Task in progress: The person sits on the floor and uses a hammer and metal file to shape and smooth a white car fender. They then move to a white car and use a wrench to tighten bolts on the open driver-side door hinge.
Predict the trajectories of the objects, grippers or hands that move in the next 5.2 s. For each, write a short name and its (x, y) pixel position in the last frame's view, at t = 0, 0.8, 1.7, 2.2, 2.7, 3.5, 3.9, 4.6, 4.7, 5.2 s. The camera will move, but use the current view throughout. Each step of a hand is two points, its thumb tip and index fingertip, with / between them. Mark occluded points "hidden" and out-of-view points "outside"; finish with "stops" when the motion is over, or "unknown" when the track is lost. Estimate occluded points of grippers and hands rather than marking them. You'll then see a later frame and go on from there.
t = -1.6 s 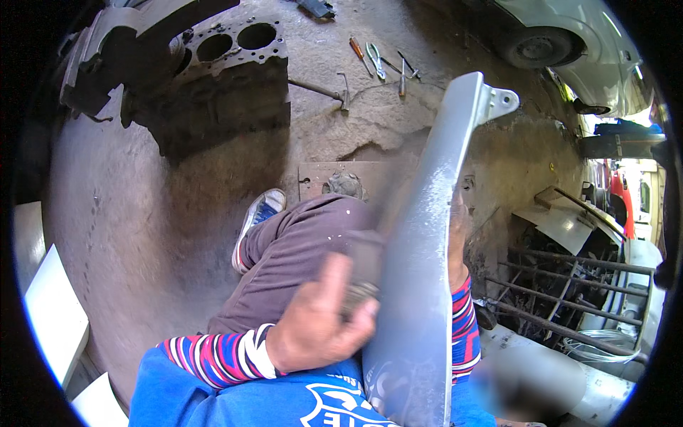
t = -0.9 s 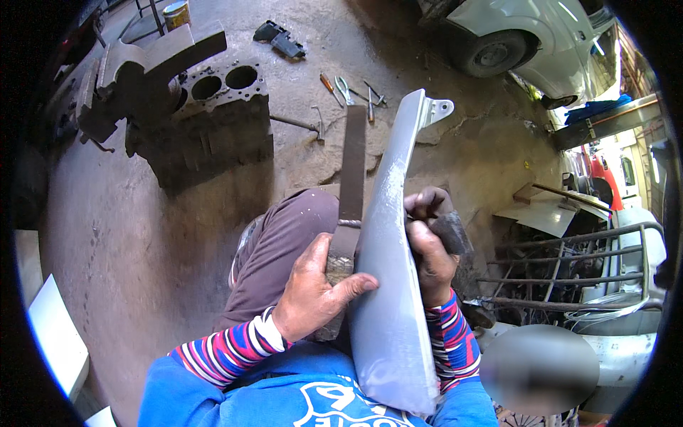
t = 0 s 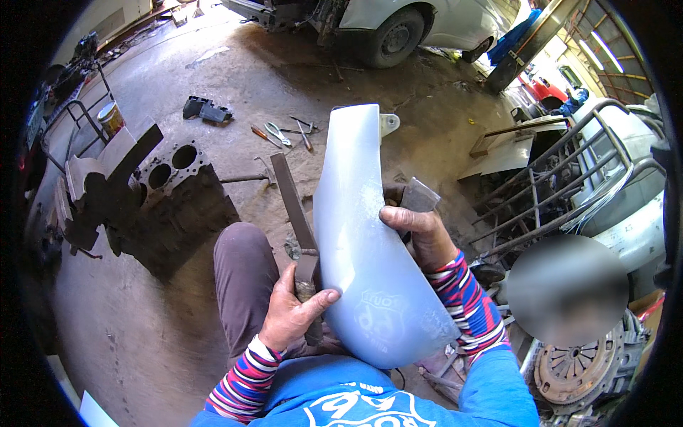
white car fender panel: (368, 246) (310, 284) (309, 287) (303, 284) (305, 281) (298, 283) (278, 297) (301, 295) (320, 289) (364, 236)
bent metal file with handle: (299, 224) (218, 287) (261, 237) (247, 240) (224, 224) (199, 222) (200, 242) (216, 303) (218, 308) hidden
flat dark steel bar: (419, 197) (316, 199) (309, 205) (314, 201) (310, 203) (290, 230) (267, 252) (305, 262) (329, 251) (403, 191)
left hand: (338, 294)/(323, 265) (245, 322)/(245, 310) (243, 276)/(234, 252) (225, 282)/(220, 257) (214, 256)/(203, 236) (209, 256)/(219, 258) (208, 269)/(215, 267) (224, 311)/(221, 306) (220, 299)/(207, 295) (353, 368)/(334, 280)
right hand: (389, 212)/(364, 204) (301, 213)/(286, 216) (302, 225)/(292, 228) (304, 213)/(286, 208) (294, 215)/(285, 222) (262, 244)/(267, 233) (240, 266)/(241, 250) (274, 266)/(276, 246) (296, 256)/(302, 237) (370, 182)/(383, 173)

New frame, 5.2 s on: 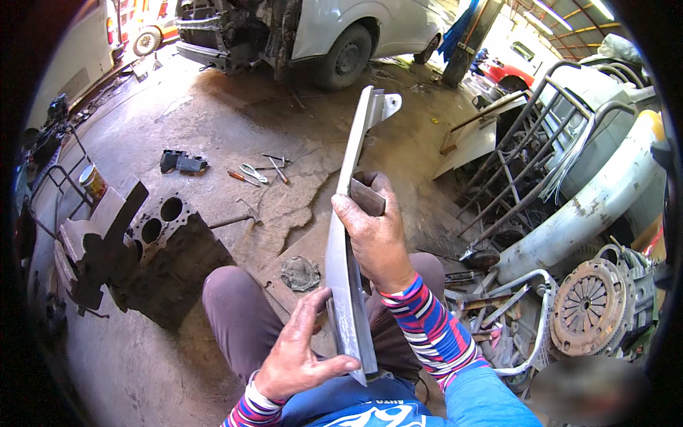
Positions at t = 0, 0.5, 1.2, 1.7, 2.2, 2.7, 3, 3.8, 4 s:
white car fender panel: (345, 246) (283, 215) (336, 243) (344, 247) (347, 240) (348, 237) (352, 239) (343, 217) (344, 231)
flat dark steel bar: (367, 199) (329, 220) (404, 209) (403, 209) (400, 209) (386, 208) (389, 208) (311, 223) (342, 252)
metal hammer: (235, 220) (235, 220) (235, 220) (235, 220) (235, 220) (235, 220) (235, 220) (256, 223) (257, 219)
left hand: (361, 363)/(327, 290) (302, 279)/(289, 254) (347, 249)/(349, 247) (362, 246)/(373, 259) (307, 276)/(294, 278) (328, 271)/(325, 266) (323, 251)/(323, 246) (255, 227)/(250, 230) (256, 226)/(248, 229)
right hand: (337, 197)/(347, 187) (318, 170)/(312, 171) (438, 163)/(423, 164) (428, 167)/(419, 167) (431, 161)/(415, 161) (410, 155)/(401, 159) (410, 155)/(402, 158) (309, 224)/(313, 226) (304, 244)/(306, 245)

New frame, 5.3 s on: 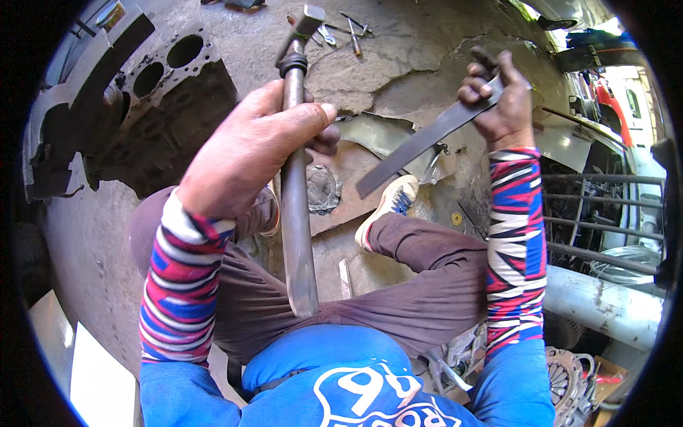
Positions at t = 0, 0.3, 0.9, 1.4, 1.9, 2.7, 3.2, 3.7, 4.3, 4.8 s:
flat dark steel bar: (429, 137) (423, 111) (314, 138) (405, 107) (379, 118) (372, 128) (355, 131) (350, 135) (358, 131) (355, 139)
metal hammer: (296, 149) (318, 149) (293, 139) (298, 147) (315, 168) (314, 172) (317, 177) (320, 129) (341, 85) (327, 96)
left hand: (332, 108)/(323, 110) (348, 149)/(330, 140) (308, 152)/(303, 139) (300, 151)/(296, 149) (318, 170)/(315, 173) (316, 179)/(306, 169) (319, 187)/(307, 177) (320, 147)/(312, 129) (340, 117)/(334, 89) (321, 126)/(310, 110)
right hand: (510, 51)/(475, 50) (526, 44)/(504, 43) (336, 143)/(328, 119) (383, 109)/(385, 105) (363, 125)/(367, 123) (358, 134)/(361, 132) (346, 134)/(353, 132) (340, 146)/(346, 135) stops

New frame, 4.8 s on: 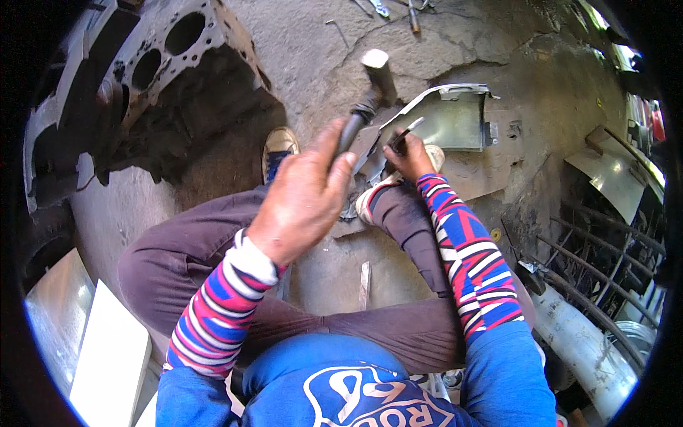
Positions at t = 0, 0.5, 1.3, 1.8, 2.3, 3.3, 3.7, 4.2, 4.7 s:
flat dark steel bar: (400, 139) (386, 139) (382, 143) (381, 145) (381, 149) (373, 158) (375, 141) (408, 129) (406, 132)
metal hammer: (357, 120) (356, 53) (306, 37) (332, 130) (328, 153) (283, 116) (314, 172) (318, 168) (365, 108)
left hand: (348, 155)/(337, 122) (373, 83)/(352, 40) (311, 108)/(293, 33) (331, 172)/(326, 146) (326, 183)/(315, 178) (295, 182)/(295, 173) (317, 201)/(308, 201) (322, 195)/(316, 199) (355, 161)/(348, 164)
right hand: (383, 148)/(390, 135) (375, 151)/(380, 135) (372, 157)/(374, 141) (369, 158)/(376, 149) (368, 160)/(377, 154) (364, 170)/(364, 157) (367, 157)/(371, 147) (390, 140)/(399, 124) (390, 145)/(397, 129)

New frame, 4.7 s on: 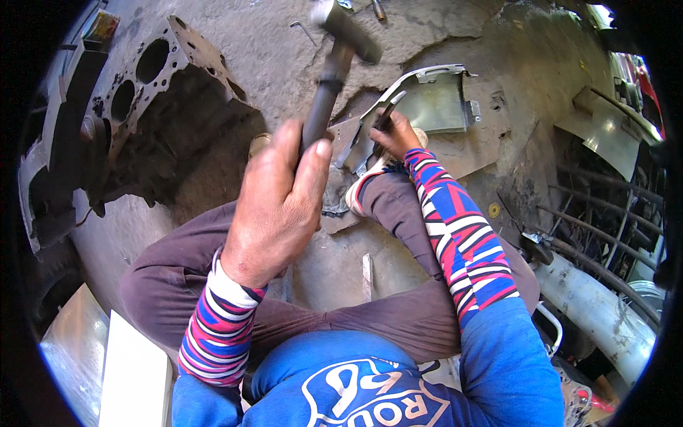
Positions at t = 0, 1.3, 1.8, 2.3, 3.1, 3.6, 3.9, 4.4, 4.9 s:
flat dark steel bar: (384, 120) (383, 120) (383, 122) (378, 130) (373, 132) (368, 137) (365, 143) (363, 148) (360, 154)
metal hammer: (323, 101) (340, 68) (374, 91) (359, 125) (301, 96) (322, 120) (295, 102) (300, 140) (325, 180)
left hand: (321, 155)/(316, 159) (352, 118)/(337, 109) (364, 129)/(346, 121) (349, 141)/(331, 140) (318, 156)/(305, 152) (316, 163)/(300, 155) (296, 169)/(286, 167) (309, 187)/(298, 177) (315, 202)/(302, 195)
right hand: (371, 134)/(375, 118) (369, 135)/(374, 124) (369, 136)/(375, 126) (365, 138)/(375, 131) (361, 145)/(368, 137) (356, 149)/(363, 138) (355, 153)/(361, 144) stops

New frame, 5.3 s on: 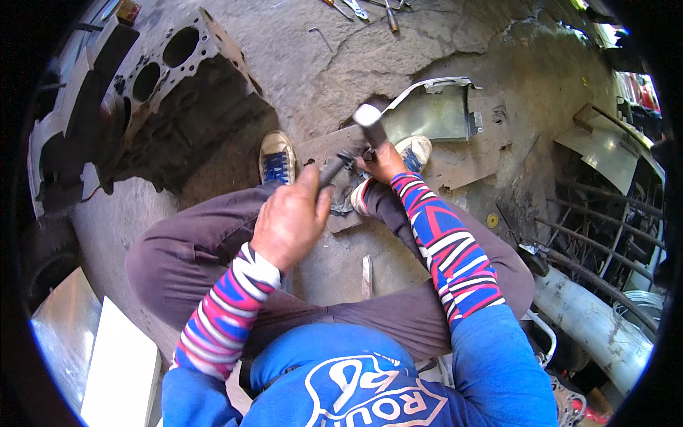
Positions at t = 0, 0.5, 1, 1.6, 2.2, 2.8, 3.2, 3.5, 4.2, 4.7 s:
white car fender panel: (427, 112) (427, 112) (427, 112) (420, 118) (446, 199) (454, 329) (512, 374) outside outside (388, 422)
flat dark steel bar: (366, 155) (290, 235) (346, 215) (365, 248) stops
metal hammer: (336, 165) (205, 128) (265, 107) (247, 120) (323, 154) (427, 201) (409, 187) (208, 179) (285, 158) (346, 166)
left hand: (327, 187)/(317, 177) (220, 138)/(227, 151) (269, 131)/(278, 144) (264, 147)/(267, 141) (356, 185)/(340, 179) (437, 260)/(423, 217) (438, 272)/(437, 223) (202, 135)/(276, 99) (308, 138)/(320, 123) (378, 154)/(379, 139)
right hand: (357, 161)/(361, 151) (318, 233)/(317, 223) (367, 224)/(373, 221) (378, 153)/(376, 158) (485, 227)/(495, 217) (496, 244)/(495, 219) (544, 226)/(513, 189) (403, 241)/(399, 211) (402, 352)/(425, 244) (484, 202)/(454, 209)

